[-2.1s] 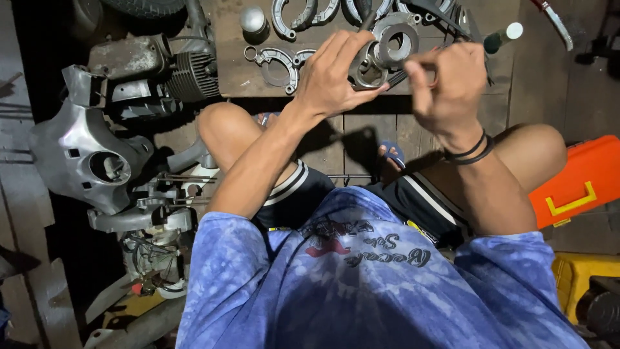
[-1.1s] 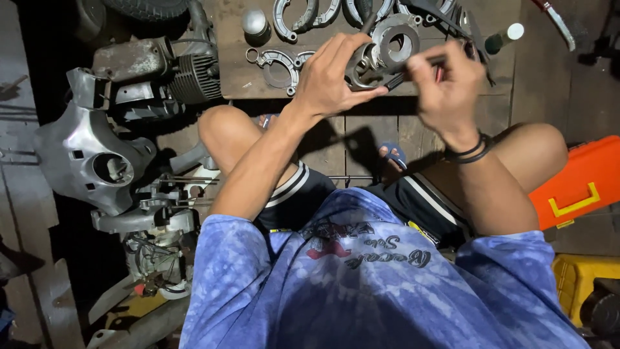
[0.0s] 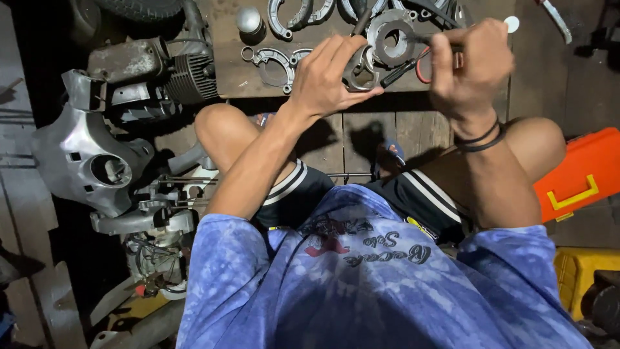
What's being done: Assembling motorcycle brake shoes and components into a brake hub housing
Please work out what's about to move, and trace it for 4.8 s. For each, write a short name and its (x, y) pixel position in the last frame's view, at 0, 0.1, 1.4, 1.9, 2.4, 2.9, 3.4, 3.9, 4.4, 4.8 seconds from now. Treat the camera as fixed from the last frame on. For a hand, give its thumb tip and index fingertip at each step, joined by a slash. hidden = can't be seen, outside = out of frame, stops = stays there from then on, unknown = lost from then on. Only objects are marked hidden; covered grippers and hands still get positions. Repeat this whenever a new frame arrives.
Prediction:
thin metal file: (419, 39) (399, 64) (367, 77) (368, 72) (369, 80) (381, 70) (394, 59) (367, 77) (372, 78) (376, 79)
left hand: (386, 93)/(365, 46) (385, 94)/(364, 47) (380, 95)/(359, 46) (381, 103)/(366, 50) (383, 101)/(365, 47) (385, 100)/(367, 45) (383, 88)/(358, 35) (385, 100)/(366, 47) (381, 100)/(364, 48) (382, 105)/(366, 48)
right hand: (434, 43)/(443, 61) (417, 55)/(425, 72) (370, 85)/(378, 76) (374, 71)/(401, 82) (380, 78)/(394, 82) (382, 70)/(408, 85) (402, 58)/(418, 63) (373, 83)/(379, 76) (411, 70)/(413, 74) (379, 82)/(392, 79)

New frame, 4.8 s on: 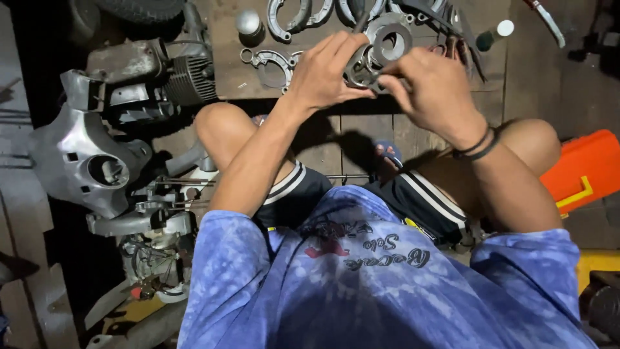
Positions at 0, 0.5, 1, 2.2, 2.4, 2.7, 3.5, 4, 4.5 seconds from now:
thin metal file: (376, 75) hidden hidden hidden hidden hidden hidden hidden (395, 55)
left hand: (382, 101)/(365, 44) (377, 97)/(362, 42) (379, 92)/(360, 40) (373, 91)/(361, 37) (376, 92)/(363, 41) (372, 89)/(361, 34) (373, 91)/(364, 37) (373, 89)/(360, 44) (374, 83)/(364, 36)
right hand: (379, 78)/(392, 75) (392, 66)/(419, 75) (410, 51)/(430, 67) (379, 62)/(402, 76) (371, 64)/(398, 78) (382, 55)/(408, 74) (371, 55)/(399, 76) (375, 57)/(400, 75) (413, 49)/(413, 44)

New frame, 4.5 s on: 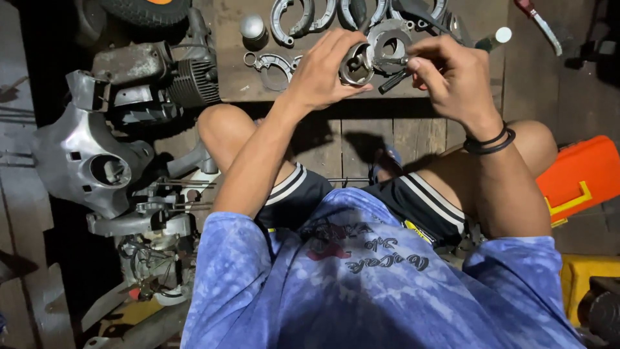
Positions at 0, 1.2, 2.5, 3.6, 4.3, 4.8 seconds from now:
hollow metal piston: (356, 65) (362, 81) (364, 90) (362, 90) (361, 81) (354, 61)
thin metal file: (394, 60) (369, 86) hidden hidden hidden (374, 51)
left hand: (374, 88)/(364, 42) (375, 98)/(365, 55) (369, 116)/(368, 68) (365, 117)/(367, 69) (367, 111)/(367, 58) (375, 91)/(364, 40)
right hand: (412, 55)/(412, 50) (373, 90)/(387, 81) (371, 87)/(390, 90) (373, 96)/(389, 96) (371, 82)/(388, 85) (384, 55)/(391, 59)

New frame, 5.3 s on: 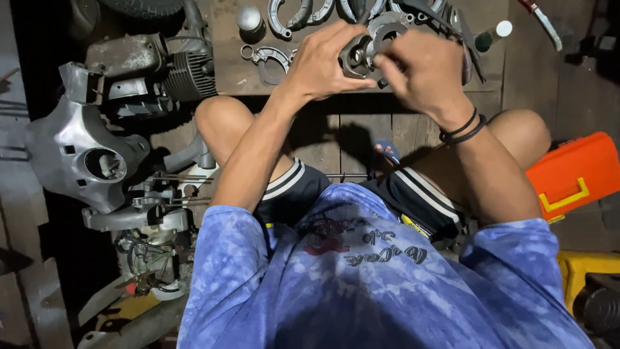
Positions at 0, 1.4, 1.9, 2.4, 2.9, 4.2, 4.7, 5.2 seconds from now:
hollow metal piston: (357, 57) (356, 68) (358, 68) (358, 64) (364, 64) (364, 37) (366, 42) (363, 43)
thin metal file: (373, 56) (365, 62) (367, 64) (367, 61) (371, 57) (393, 14) (383, 29) (373, 34)
left hand: (376, 88)/(366, 35) (372, 98)/(366, 44) (373, 96)/(368, 42) (376, 93)/(369, 40) (379, 92)/(374, 36) (384, 66)/(372, 14) (387, 68)/(374, 18) (384, 69)/(371, 22)
right hand: (380, 61)/(392, 66) (369, 67)/(382, 69) (373, 71)/(384, 73) (371, 69)/(383, 69) (373, 65)/(388, 63) (392, 23)/(403, 17) (391, 30)/(402, 20) (378, 39)/(391, 29)

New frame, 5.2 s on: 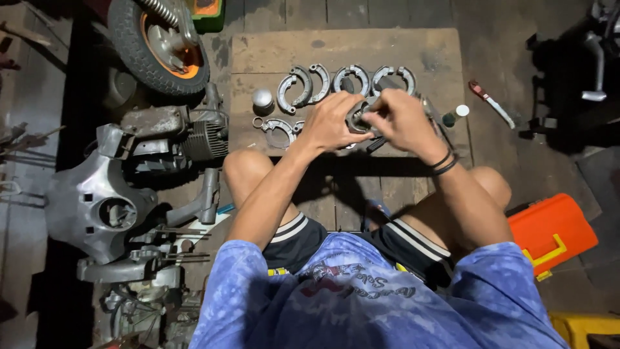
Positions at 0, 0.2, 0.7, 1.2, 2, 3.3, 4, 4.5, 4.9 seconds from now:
thin metal file: (365, 111) (369, 109) (379, 102) hidden hidden hidden hidden (367, 105) (362, 102)
right hand: (369, 115)/(379, 108) (369, 114)/(380, 107) (379, 107)/(388, 102) (368, 104)/(386, 105) (376, 107)/(383, 104) (371, 110)/(379, 107) (365, 111)/(373, 105) (369, 106)/(379, 100) (367, 104)/(380, 98)

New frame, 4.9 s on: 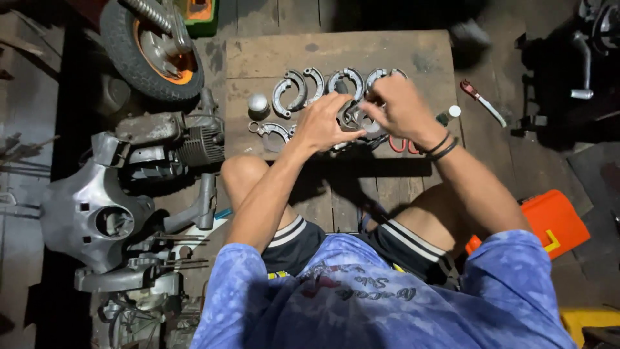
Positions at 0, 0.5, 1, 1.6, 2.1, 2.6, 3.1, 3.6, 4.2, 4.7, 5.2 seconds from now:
hollow metal piston: (350, 115) (341, 104) (333, 110) (333, 103) (337, 110) (337, 114) (329, 105) (325, 106) (330, 111) (328, 111) (339, 113)
thin metal file: (356, 106) (359, 82) (377, 84) (373, 97) (367, 100) (373, 93) (367, 96) (352, 97) (349, 97) (369, 88) hidden
left hand: (364, 136)/(352, 102) (359, 124)/(341, 92) (349, 135)/(332, 101) (346, 123)/(335, 85) (354, 128)/(344, 90) (351, 131)/(341, 95) (349, 106)/(343, 91) (346, 105)/(341, 103) (348, 115)/(344, 114) (346, 116)/(342, 115) (356, 119)/(352, 117)
right hand: (362, 108)/(374, 101) (366, 79)/(374, 74) (389, 96)/(382, 88) (376, 99)/(380, 87) (374, 97)/(375, 91) (386, 89)/(384, 84) (377, 92)/(378, 89) (356, 94)/(355, 90) (353, 93)/(352, 91) (374, 79)/(373, 80) (448, 51)/(443, 54)

